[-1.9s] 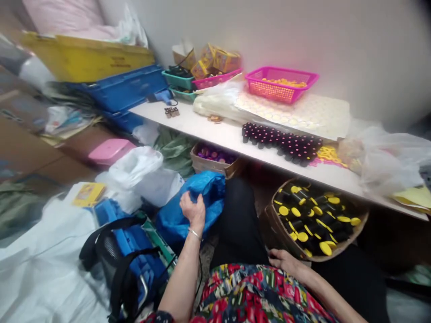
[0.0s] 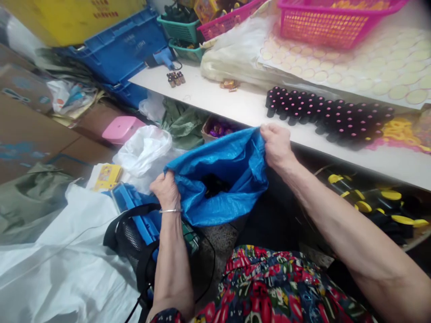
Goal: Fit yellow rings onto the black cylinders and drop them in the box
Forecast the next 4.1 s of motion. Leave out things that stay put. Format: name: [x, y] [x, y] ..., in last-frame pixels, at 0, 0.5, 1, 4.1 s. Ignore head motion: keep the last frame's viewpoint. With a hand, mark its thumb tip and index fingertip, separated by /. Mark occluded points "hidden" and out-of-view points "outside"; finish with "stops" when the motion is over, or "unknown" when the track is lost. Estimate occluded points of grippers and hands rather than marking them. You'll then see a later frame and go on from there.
blue woven sack: [217, 179] [228, 180] [223, 175] [223, 175]
cardboard box of yellow-capped black cylinders: [374, 208] [374, 208] [352, 212] [357, 232]
left hand: [173, 168]/[171, 181] [169, 167]/[168, 171] [267, 189]/[257, 175] [350, 176]/[343, 178]
right hand: [261, 123]/[269, 137] [270, 118]/[280, 134] [379, 161]/[377, 168] [423, 317]/[429, 319]

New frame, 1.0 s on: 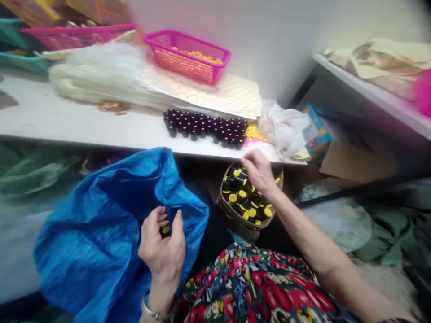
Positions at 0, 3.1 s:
cardboard box of yellow-capped black cylinders: [249, 197] [263, 205]
left hand: [183, 216]/[168, 206] [245, 170]/[243, 172]
right hand: [243, 160]/[245, 164] [300, 236]/[301, 236]

